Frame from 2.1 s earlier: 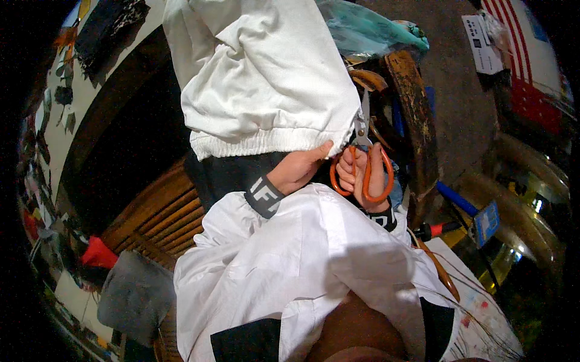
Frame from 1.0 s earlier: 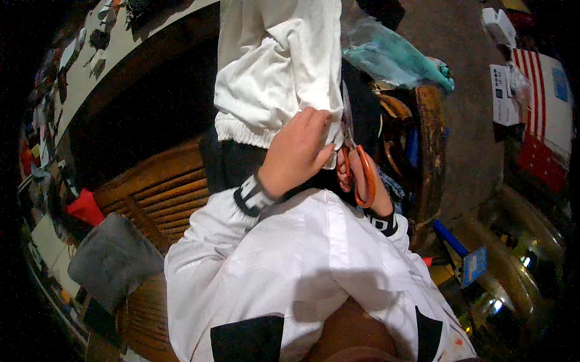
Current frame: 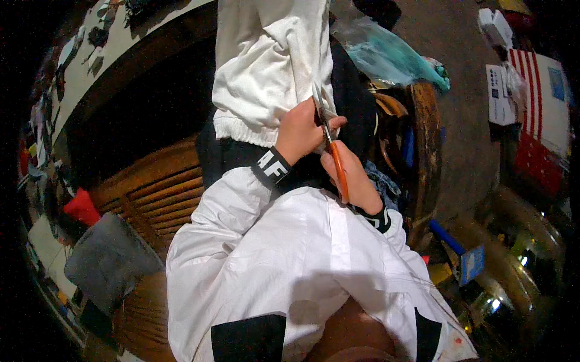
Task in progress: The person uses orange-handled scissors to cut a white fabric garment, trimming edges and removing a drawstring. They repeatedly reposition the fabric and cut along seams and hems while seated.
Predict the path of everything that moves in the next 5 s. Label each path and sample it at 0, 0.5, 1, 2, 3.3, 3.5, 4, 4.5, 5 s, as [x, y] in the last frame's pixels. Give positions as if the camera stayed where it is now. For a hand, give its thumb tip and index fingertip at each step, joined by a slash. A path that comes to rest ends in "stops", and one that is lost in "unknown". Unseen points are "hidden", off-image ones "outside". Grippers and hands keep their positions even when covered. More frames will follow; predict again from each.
orange-handled scissors: [331, 145] [339, 142] [344, 136] [355, 110] [356, 83] [367, 79] [371, 57] [400, 41] [372, 47]
white drawstring pants: [274, 72] [275, 71] [274, 71] [283, 80] [278, 53] [284, 44] [281, 45] [291, 53] [287, 42]
left hand: [337, 121]/[319, 113] [317, 136]/[314, 131] [322, 151]/[316, 146] [303, 175]/[301, 173] [333, 66]/[331, 56] [341, 76]/[336, 72] [336, 99]/[329, 97] [305, 150]/[304, 147] [329, 104]/[318, 66]
right hand: [320, 158]/[328, 159] [354, 134]/[319, 146] [361, 132]/[329, 138] [362, 107]/[332, 112] [370, 75]/[339, 91] [375, 78]/[340, 84] [384, 57]/[358, 67] [425, 36]/[378, 41] [392, 38]/[350, 64]

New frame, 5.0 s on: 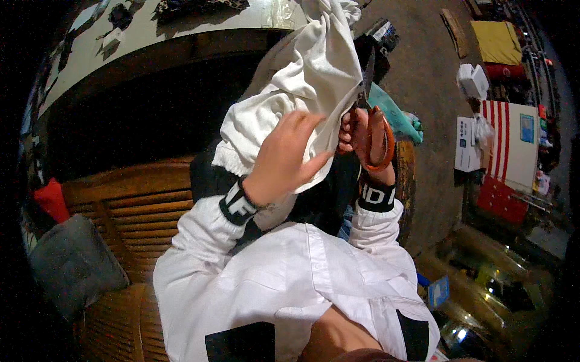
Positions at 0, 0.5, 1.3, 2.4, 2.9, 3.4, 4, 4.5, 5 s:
orange-handled scissors: [365, 110] [346, 129] [333, 199] [326, 204] [326, 204] [359, 227] [337, 202] [340, 193] [339, 150]
white drawstring pants: [299, 95] [291, 87] [300, 104] [299, 137] [289, 143] [290, 143] [286, 140] [281, 115] [277, 108]
left hand: [324, 153]/[321, 121] [330, 113]/[329, 98] outside [305, 64]/[333, 76] [275, 77]/[294, 82] [269, 80]/[288, 85] outside [328, 150]/[323, 125] [298, 180]/[297, 178]
right hand: [383, 106]/[343, 121] [346, 134]/[335, 141] [326, 215]/[321, 204] [321, 223]/[322, 215] [321, 224]/[321, 211] [349, 245]/[354, 229] [328, 218]/[326, 208] [339, 200]/[325, 201] [350, 149]/[327, 160]

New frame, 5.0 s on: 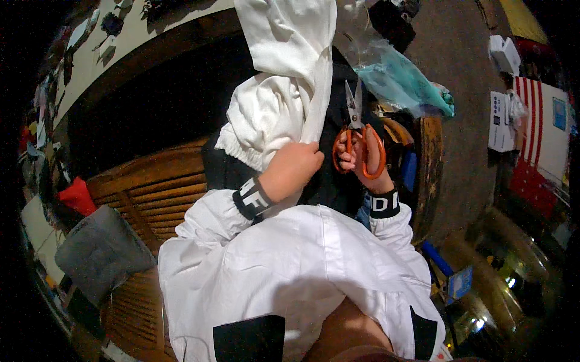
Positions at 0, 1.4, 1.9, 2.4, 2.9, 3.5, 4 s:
orange-handled scissors: [356, 129] [354, 71] [345, 70] [345, 76] [348, 81] [392, 69] [389, 85]
white drawstring pants: [285, 86] [289, 57] [280, 62] [274, 65] [275, 75] [288, 95] [292, 110]
left hand: [313, 162]/[312, 160] [342, 76]/[335, 55] [333, 61]/[326, 52] [324, 75]/[318, 74] [317, 96]/[310, 93] [306, 170]/[303, 171] [289, 198]/[285, 193]
right hand: [368, 128]/[343, 140] [354, 73]/[349, 86] [350, 71]/[337, 86] [353, 66]/[328, 81] [348, 65]/[327, 86] [411, 57]/[356, 50] [408, 83]/[364, 89]

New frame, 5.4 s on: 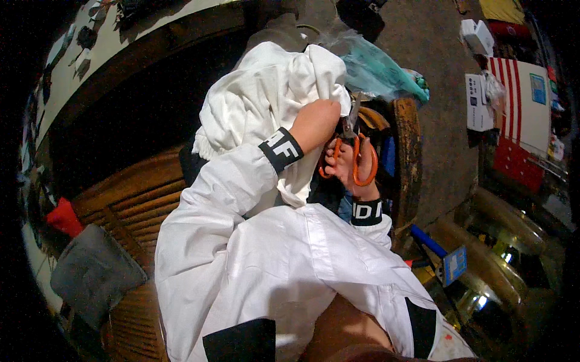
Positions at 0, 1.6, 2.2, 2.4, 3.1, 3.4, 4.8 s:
orange-handled scissors: [350, 138] [363, 131] [335, 149] [347, 144] [342, 147] [343, 147] [337, 150]
white drawstring pants: [270, 104] [282, 103] [264, 104] [268, 103] [259, 104] stops
left hand: [334, 120]/[331, 116] [323, 155]/[321, 151] [323, 118]/[318, 112] [328, 134]/[326, 130] [324, 86]/[325, 77] [332, 90]/[328, 80] [333, 121]/[334, 93]
right hand: [370, 136]/[332, 142] [365, 127]/[345, 133] [330, 148]/[324, 158] [343, 144]/[330, 155] [333, 158]/[324, 150] [335, 157]/[324, 153] [343, 157]/[317, 161]

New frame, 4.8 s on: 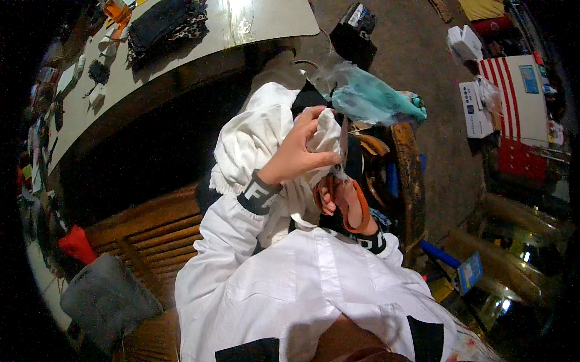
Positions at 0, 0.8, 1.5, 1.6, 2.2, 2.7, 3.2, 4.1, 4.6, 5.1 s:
orange-handled scissors: [342, 177] [345, 178] [348, 180] [346, 184] [348, 183] [344, 190] [344, 192] [345, 191] [353, 191] [340, 198]
white drawstring pants: [267, 140] [263, 143] [265, 145] [263, 147] [263, 151] [257, 150] [250, 153] [255, 152] [259, 149] [264, 176]
left hand: [335, 151]/[333, 124] [334, 170]/[335, 159] [334, 151]/[332, 120] [334, 144]/[335, 126] [336, 148]/[332, 141] [320, 134]/[318, 125] [314, 125]/[311, 112] [322, 135]/[321, 122] [319, 121]/[324, 133] [312, 132]/[319, 135]
right hand: [348, 182]/[324, 190] [359, 202]/[329, 169] [350, 182]/[339, 197] [353, 187]/[337, 201] [355, 194]/[331, 186] [336, 214]/[330, 170] [337, 212]/[332, 193] [340, 210]/[327, 185] [341, 216]/[333, 174] [329, 222]/[337, 188]

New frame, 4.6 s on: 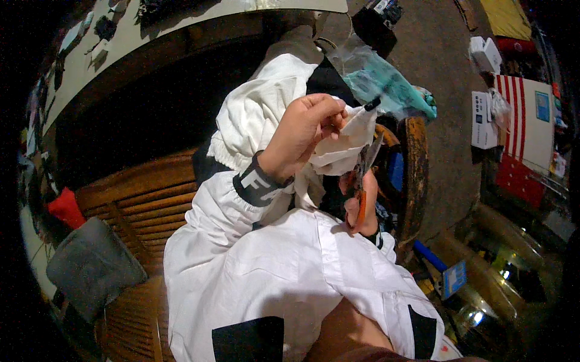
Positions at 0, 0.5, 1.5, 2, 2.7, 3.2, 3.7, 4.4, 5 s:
orange-handled scissors: [362, 178] [345, 183] [386, 155] [351, 195] [357, 183] [361, 188] stops
white drawstring pants: [270, 119] [270, 150] [273, 129] [276, 128] [285, 129] [290, 126] stops
left hand: [340, 100]/[343, 113] [329, 109]/[335, 114] [332, 149]/[344, 128] [341, 121]/[356, 110] [360, 128]/[367, 121] [368, 124]/[369, 125] [371, 121]/[370, 117] [371, 127]/[371, 121] [372, 123]/[373, 115]
right hand: [349, 203]/[343, 158] [331, 207]/[344, 173] [363, 153]/[370, 147] [370, 201]/[331, 213] [364, 191]/[337, 185] [373, 192]/[339, 181] [379, 192]/[336, 189] [385, 190]/[341, 186] [389, 191]/[341, 187]

